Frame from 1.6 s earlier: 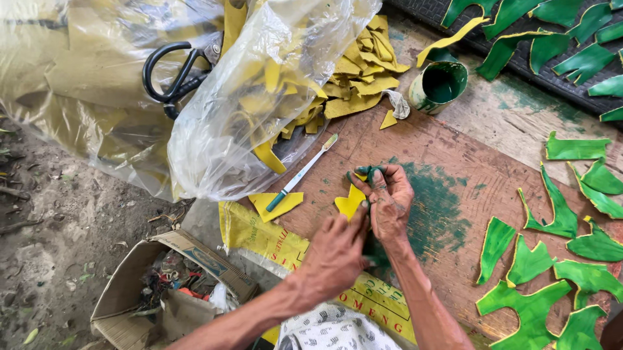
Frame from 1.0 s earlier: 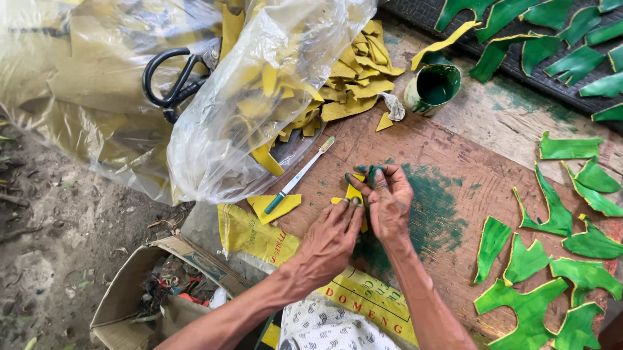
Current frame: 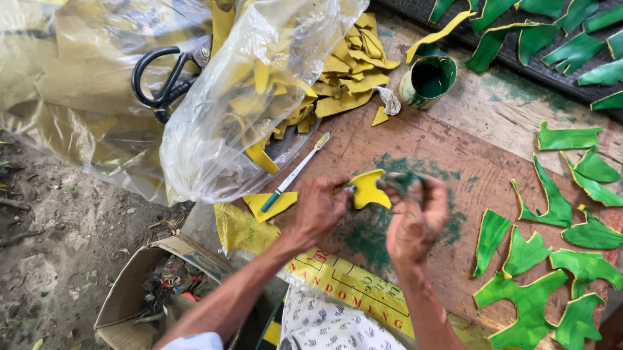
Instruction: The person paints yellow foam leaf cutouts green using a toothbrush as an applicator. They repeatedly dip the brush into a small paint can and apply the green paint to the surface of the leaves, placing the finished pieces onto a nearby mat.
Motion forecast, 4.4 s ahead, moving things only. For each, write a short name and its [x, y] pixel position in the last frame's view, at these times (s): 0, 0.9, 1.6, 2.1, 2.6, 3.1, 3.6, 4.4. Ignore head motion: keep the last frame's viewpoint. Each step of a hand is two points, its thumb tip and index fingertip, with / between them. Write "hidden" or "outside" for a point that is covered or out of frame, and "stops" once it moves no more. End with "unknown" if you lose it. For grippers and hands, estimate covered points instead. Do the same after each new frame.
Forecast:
small green paint-soaked rag: [402, 181] [381, 195] [365, 219] [366, 221] [363, 217] [359, 219] [365, 226] [367, 225]
left hand: [347, 192]/[352, 192] [341, 218]/[342, 212] [331, 221]/[343, 209] [339, 222]/[328, 227] [330, 217]/[328, 215] [331, 206]/[324, 210] [337, 223]/[334, 216] [335, 223]/[328, 219]
right hand: [410, 187]/[412, 184] [379, 193]/[381, 190] [357, 220]/[363, 212] [357, 222]/[363, 214] [353, 217]/[359, 212] [350, 221]/[355, 213] [358, 227]/[362, 218] [353, 222]/[360, 216]

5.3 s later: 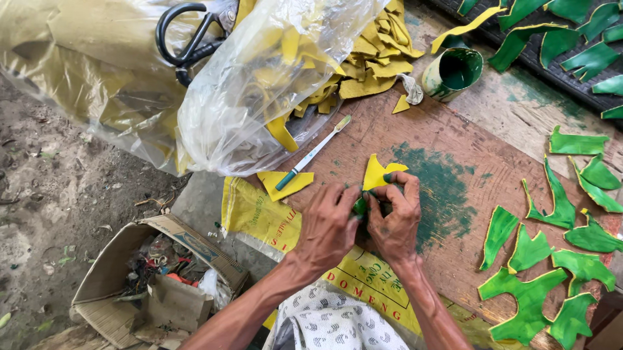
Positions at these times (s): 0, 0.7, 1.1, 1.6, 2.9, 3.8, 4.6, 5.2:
foam leaf cutout: [376, 177] [374, 177] [374, 190] [370, 195] stops
small green paint-soaked rag: [381, 205] [378, 210] [382, 203] [370, 212] [387, 201] [391, 185] stops
left hand: [353, 221]/[356, 191] [359, 218]/[352, 183] [345, 225]/[354, 192] [344, 221]/[348, 183] [348, 219]/[351, 193] [346, 222]/[352, 199] [349, 222]/[351, 201] [349, 223]/[351, 204]
right hand: [368, 197]/[376, 192] [366, 202]/[374, 197] [372, 201]/[378, 194] [361, 209]/[369, 202] [373, 198]/[382, 196] [385, 177]/[394, 177] [379, 192]/[390, 191] [380, 186]/[390, 186]

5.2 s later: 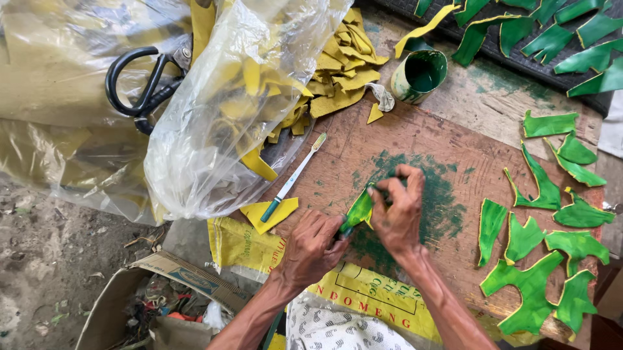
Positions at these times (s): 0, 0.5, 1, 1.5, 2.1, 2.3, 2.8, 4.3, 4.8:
small green paint-soaked rag: [383, 194] [374, 217] [372, 228] [371, 228] [377, 229] [384, 225] [423, 212] [409, 202] [412, 210]
left hand: [344, 239]/[342, 221] [343, 238]/[341, 218] [344, 238]/[340, 217] [342, 236]/[341, 216] [354, 237]/[349, 221] stops
right hand: [368, 195]/[379, 194] [364, 211]/[372, 208] [374, 224]/[371, 218] [374, 223]/[371, 215] [371, 215]/[381, 216] [375, 217]/[387, 215] [405, 208]/[416, 207] [393, 198]/[406, 199] [398, 200]/[411, 204]

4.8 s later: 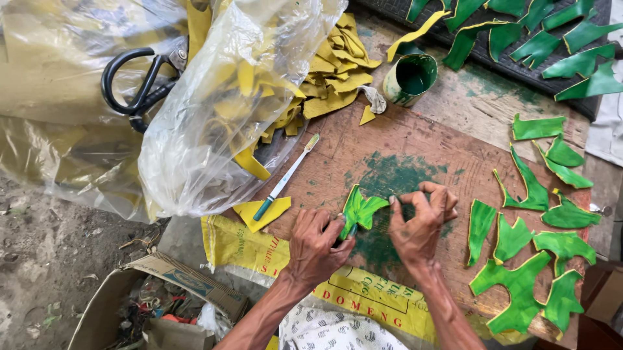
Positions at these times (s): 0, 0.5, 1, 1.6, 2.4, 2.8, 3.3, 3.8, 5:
small green paint-soaked rag: [405, 207] [398, 218] [408, 221] [392, 223] [389, 205] [370, 222] [409, 184] [375, 208] [359, 224]
left hand: [351, 236]/[344, 220] [350, 235]/[344, 219] [346, 234]/[345, 216] [342, 235]/[345, 218] [343, 240]/[345, 220] [345, 237]/[342, 221] [346, 235]/[339, 223] [339, 232]/[337, 226] [326, 225]/[315, 222]
right hand: [392, 198]/[404, 201] [379, 213]/[389, 212] [390, 221]/[399, 215] [376, 227]/[385, 220] [373, 202]/[383, 199] [358, 216]/[369, 214] [394, 181]/[405, 185] [363, 211]/[366, 209] [343, 222]/[353, 220]

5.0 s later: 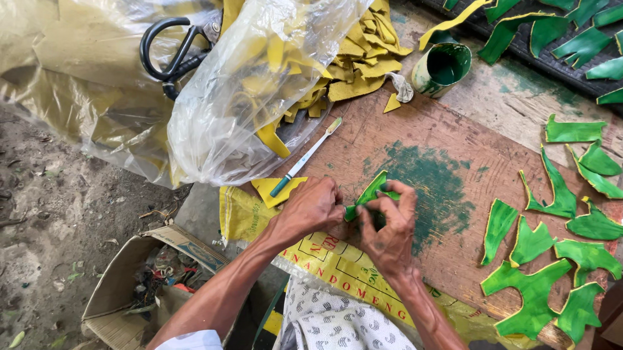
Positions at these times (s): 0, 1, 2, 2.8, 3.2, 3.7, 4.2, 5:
small green paint-soaked rag: [373, 216] [358, 223] [362, 224] [369, 218] [375, 218] [360, 222] [346, 218] [372, 201]
left hand: [340, 213]/[329, 210] [326, 222]/[329, 194] [330, 232]/[327, 190] [345, 236]/[335, 190] [351, 231]/[350, 194] [344, 233]/[340, 193] [332, 230]/[319, 193] [353, 230]/[358, 205]
right hand: [357, 212]/[367, 211] [349, 221]/[355, 213] [354, 224]/[360, 217] [356, 215]/[364, 212] [362, 216]/[368, 212] [354, 219]/[361, 211] [351, 222]/[353, 214] [363, 198]/[370, 192]

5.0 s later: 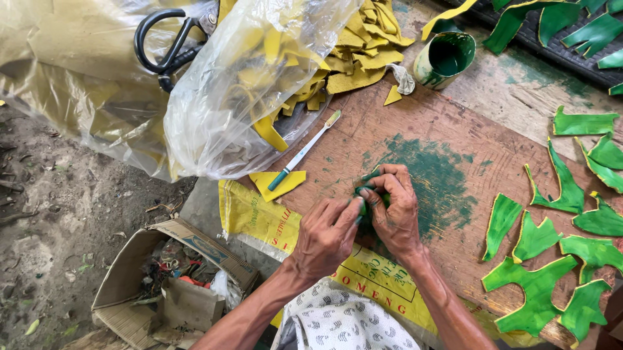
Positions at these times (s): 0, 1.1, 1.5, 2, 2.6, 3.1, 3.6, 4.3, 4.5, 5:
foam leaf cutout: [371, 191] [375, 189] [373, 188] [374, 188] [368, 195] [376, 182] [374, 183] [377, 184] [376, 180] [375, 178]
small green paint-soaked rag: [375, 194] [367, 220] [365, 219] [373, 210] [377, 186] [381, 173] [399, 182] [405, 177] [410, 197] [407, 203]
left hand: [354, 224]/[359, 198] [342, 226]/[342, 214] [342, 226]/[342, 214] [353, 228]/[343, 219] [352, 230]/[344, 219] [374, 222]/[374, 196] [362, 218]/[362, 199] [362, 220]/[360, 205] stops
right hand: [366, 191]/[373, 185] [358, 216]/[364, 210] [355, 215]/[362, 209] [368, 197]/[379, 197] [365, 183]/[375, 180] [367, 173]/[380, 169] [377, 178]/[388, 178] [388, 171]/[403, 173] [390, 193]/[403, 194] [389, 200]/[403, 198]

